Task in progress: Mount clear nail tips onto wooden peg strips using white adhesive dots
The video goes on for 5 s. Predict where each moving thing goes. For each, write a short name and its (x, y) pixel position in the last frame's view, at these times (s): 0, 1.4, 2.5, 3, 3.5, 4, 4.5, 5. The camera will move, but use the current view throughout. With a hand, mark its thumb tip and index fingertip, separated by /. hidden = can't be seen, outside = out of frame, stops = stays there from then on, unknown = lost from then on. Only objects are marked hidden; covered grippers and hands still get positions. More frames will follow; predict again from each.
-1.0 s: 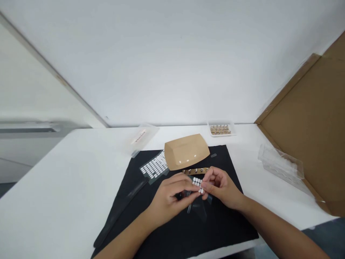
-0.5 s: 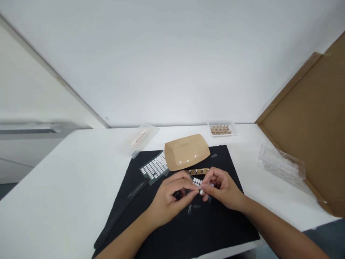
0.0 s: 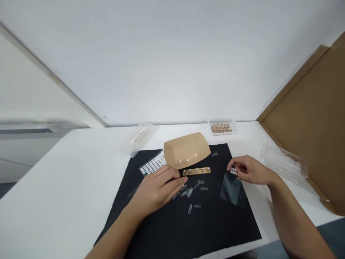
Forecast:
small clear sheet of white adhesive dots: (232, 186) (229, 167) stops
right hand: (236, 174)/(229, 172) (205, 181)/(202, 172) (205, 182)/(202, 173) (206, 182)/(201, 173) (206, 183)/(202, 174) (206, 182)/(203, 178) stops

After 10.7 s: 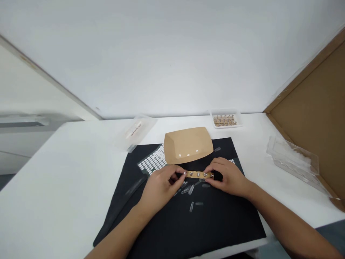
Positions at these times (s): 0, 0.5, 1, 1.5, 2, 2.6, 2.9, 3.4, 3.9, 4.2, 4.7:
small clear sheet of white adhesive dots: (233, 164) (233, 164) (233, 164) (233, 164) (233, 164) (233, 164) (234, 177) (233, 176) (232, 176) (232, 176) (230, 167)
left hand: (183, 174)/(185, 173) (183, 174)/(185, 173) (183, 174)/(185, 173) (184, 175)/(185, 173) (179, 185)/(179, 179) (174, 196)/(181, 179) (174, 196)/(181, 179) (185, 178)/(186, 172) (188, 178)/(189, 169) (188, 177)/(190, 172) (191, 174)/(191, 176)
right hand: (207, 179)/(206, 174) (208, 179)/(206, 174) (207, 180)/(206, 175) (224, 164)/(221, 157) (233, 169)/(235, 163) (239, 165)/(238, 166) (239, 164)/(239, 169) (239, 163)/(238, 166) (239, 163)/(238, 165) (239, 162)/(238, 163) (212, 185)/(211, 187)

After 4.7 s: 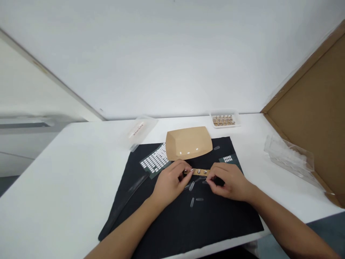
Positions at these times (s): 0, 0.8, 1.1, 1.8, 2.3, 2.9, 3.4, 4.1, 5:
left hand: (191, 170)/(191, 173) (191, 174)/(192, 179) (192, 175)/(190, 177) (192, 176)/(196, 175) (192, 176)/(195, 176) (193, 176)/(196, 177) stops
right hand: (211, 180)/(211, 183) (210, 175)/(210, 177) (209, 172)/(209, 174) (198, 178)/(199, 180) (198, 176)/(198, 177) (197, 175)/(198, 179) (197, 174)/(200, 179) (197, 174)/(200, 180) (196, 173)/(198, 177)

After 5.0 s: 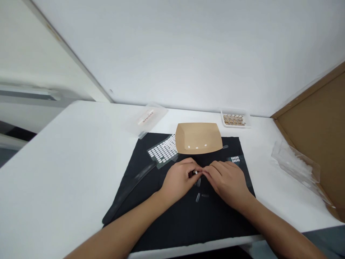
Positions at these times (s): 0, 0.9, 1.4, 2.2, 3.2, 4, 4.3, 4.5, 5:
small clear sheet of white adhesive dots: (238, 165) (238, 165) (238, 165) (238, 165) (238, 165) (238, 165) (238, 165) (244, 174) (244, 174)
left hand: (200, 172)/(203, 175) (199, 172)/(204, 173) (200, 172)/(203, 173) (199, 172)/(202, 174) (199, 171)/(202, 172) (201, 171)/(205, 167) (200, 171)/(202, 169) stops
right hand: (206, 169)/(207, 173) (205, 173)/(208, 177) (206, 172)/(207, 170) (204, 171)/(206, 170) (205, 171)/(207, 171) (247, 148)/(245, 149) (239, 163)/(238, 155) (238, 163)/(238, 157) (238, 160)/(238, 159)

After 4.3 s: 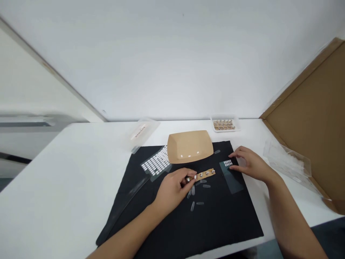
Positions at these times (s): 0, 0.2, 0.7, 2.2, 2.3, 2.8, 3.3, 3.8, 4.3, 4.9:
right hand: (231, 166)/(230, 158) (230, 166)/(230, 161) (230, 163)/(230, 163) stops

